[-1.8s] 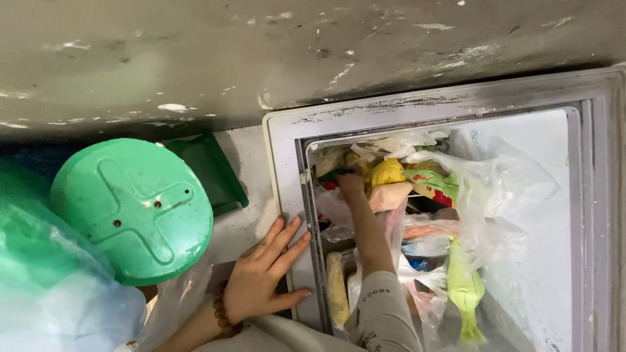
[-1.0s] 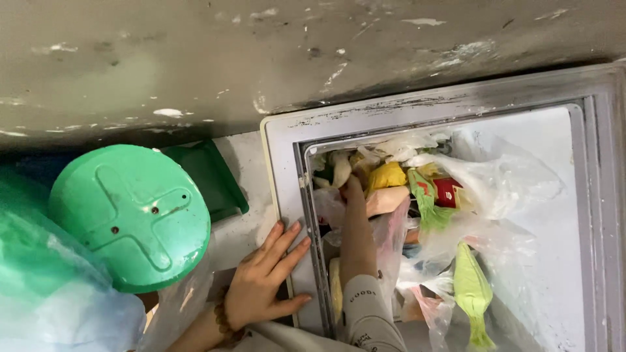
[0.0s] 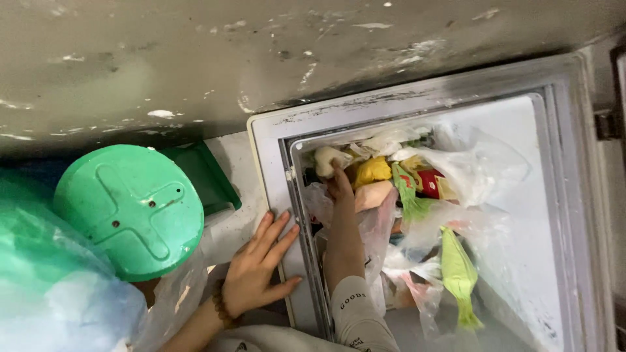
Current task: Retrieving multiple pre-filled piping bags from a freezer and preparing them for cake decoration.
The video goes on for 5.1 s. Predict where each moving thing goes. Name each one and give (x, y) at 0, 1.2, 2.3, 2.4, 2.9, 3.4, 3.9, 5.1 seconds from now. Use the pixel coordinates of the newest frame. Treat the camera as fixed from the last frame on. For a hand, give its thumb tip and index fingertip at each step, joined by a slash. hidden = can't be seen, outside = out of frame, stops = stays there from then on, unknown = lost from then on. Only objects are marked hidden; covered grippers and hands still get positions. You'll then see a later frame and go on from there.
small light green piping bag: (329, 161) outside outside outside outside outside outside outside
left hand: (297, 279)/(295, 228) outside outside outside unknown
right hand: (333, 157)/(327, 154) outside/(426, 339) outside outside outside outside outside outside

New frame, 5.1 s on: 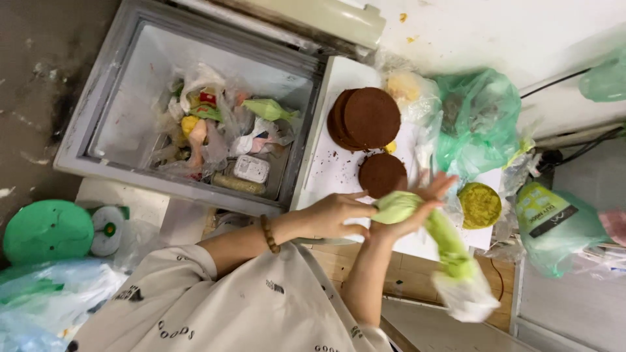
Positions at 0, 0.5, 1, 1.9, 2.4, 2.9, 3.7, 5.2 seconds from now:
small light green piping bag: (409, 210) (412, 225) (383, 213) (389, 209) (391, 215) (400, 254) (409, 242) (469, 294)
large light green piping bag: (267, 109) (267, 109) (267, 109) (267, 109) (267, 109) (267, 109) (293, 97) (401, 270)
left hand: (369, 232)/(379, 210) (378, 261)/(391, 233) (374, 236)/(381, 215) (362, 224)/(367, 210) (361, 225)/(349, 202) (302, 157)/(299, 156) (284, 118)/(278, 100) (363, 239)/(390, 196)
right hand: (436, 207)/(448, 181) (452, 234)/(465, 203) (391, 206)/(401, 169) (421, 203)/(425, 173) (444, 214)/(413, 220) (444, 249)/(420, 267) (407, 227)/(407, 221) (413, 259)/(430, 255)

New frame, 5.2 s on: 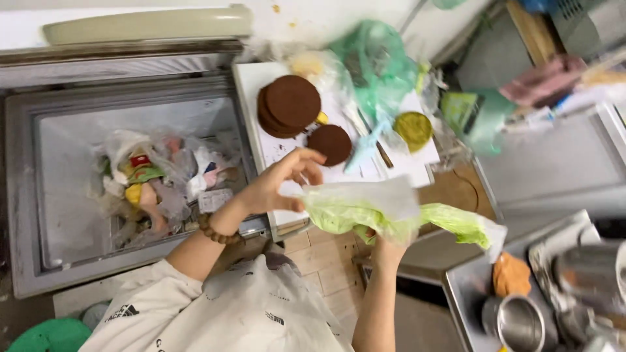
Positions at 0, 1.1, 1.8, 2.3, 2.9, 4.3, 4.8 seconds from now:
small light green piping bag: (435, 217) (517, 277) outside (546, 295) (553, 291) (541, 251) (581, 251)
large light green piping bag: (354, 213) (454, 240) (473, 264) (468, 251) (464, 252) (450, 269) (463, 287)
left hand: (316, 206)/(323, 162) (407, 229)/(419, 210) (437, 267)/(458, 241) (429, 258)/(442, 230) (426, 259)/(441, 231) (472, 249)/(476, 261) (497, 263)/(487, 269)
right hand: (380, 213)/(392, 202) (476, 277)/(477, 276) outside (615, 322)/(544, 312) (581, 292)/(529, 291) (545, 237)/(512, 234) (608, 231)/(571, 245)

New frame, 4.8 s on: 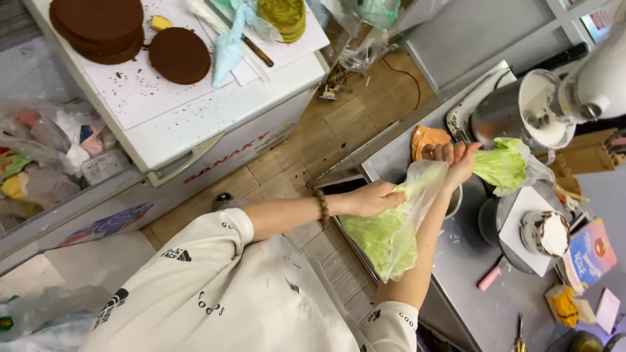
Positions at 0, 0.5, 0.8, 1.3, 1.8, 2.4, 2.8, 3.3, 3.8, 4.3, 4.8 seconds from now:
small light green piping bag: (465, 164) (483, 130) (435, 112) (362, 64) (301, 281) (301, 281) hidden hidden hidden hidden hidden
large light green piping bag: (381, 233) (322, 224) (254, 214) (171, 311) outside outside outside outside outside outside outside
left hand: (405, 197)/(398, 204) (312, 172)/(327, 173) (225, 186)/(224, 172) (94, 301)/(99, 290) outside outside outside outside outside outside outside
right hand: (482, 142)/(458, 161) (482, 120)/(460, 122) (408, 100)/(410, 102) (346, 70)/(348, 71) (188, 269)/(151, 246) outside outside outside outside outside outside

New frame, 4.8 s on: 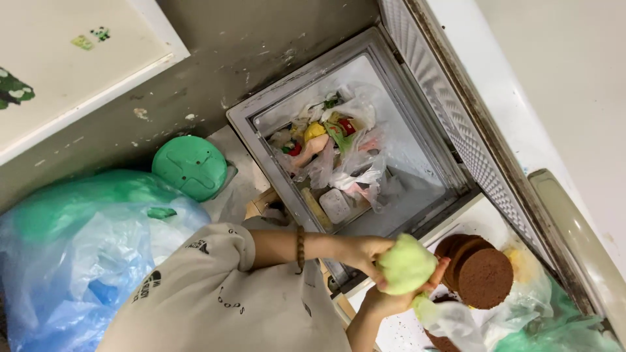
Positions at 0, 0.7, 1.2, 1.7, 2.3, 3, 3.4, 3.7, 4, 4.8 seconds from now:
large light green piping bag: (406, 266) (393, 274) (367, 256) (377, 181) (368, 141) stops
left hand: (379, 292)/(400, 272) (372, 289)/(409, 260) (363, 261)/(369, 260) (294, 177)/(287, 165) (296, 194)/(286, 161) (284, 197)/(290, 186) (278, 194)/(282, 181) (278, 191)/(282, 180) (280, 192)/(283, 182) (280, 197)/(285, 190)
right hand: (429, 287)/(440, 259) (468, 295)/(441, 294) (423, 250)/(400, 259) (417, 184)/(399, 177) (310, 143)/(309, 136) (308, 148)/(309, 141) (321, 120)/(323, 114) (309, 126)/(311, 123) (301, 147)/(300, 141) (308, 153)/(310, 149)

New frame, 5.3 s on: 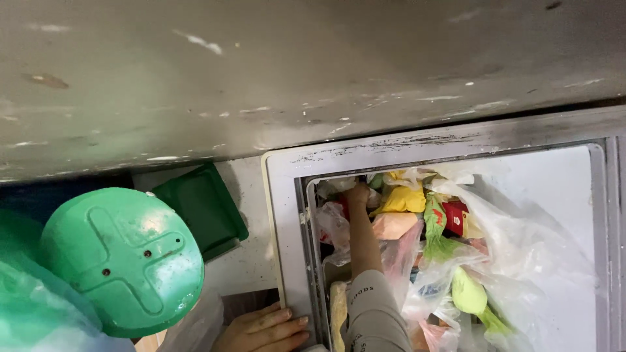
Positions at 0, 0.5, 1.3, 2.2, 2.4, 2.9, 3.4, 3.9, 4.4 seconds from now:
bright blue piping bag: hidden (362, 177) outside (493, 321) (437, 230) (318, 175) stops
white piping bag: hidden hidden hidden hidden hidden hidden hidden (383, 164) (389, 230)
left hand: (285, 341)/(300, 334) (284, 333)/(306, 318) (436, 316)/(441, 268) (341, 212)/(340, 192) (343, 233)/(338, 206) (332, 237)/(331, 214) (321, 232)/(319, 207) (324, 228)/(320, 211) (344, 256)/(342, 226)
right hand: (347, 186)/(356, 177) (366, 182)/(366, 180) (534, 296)/(555, 263) (510, 259)/(486, 267) (435, 204)/(440, 204) (345, 172)/(358, 166) (362, 172)/(368, 164) (390, 167)/(389, 162) (418, 217)/(399, 212)

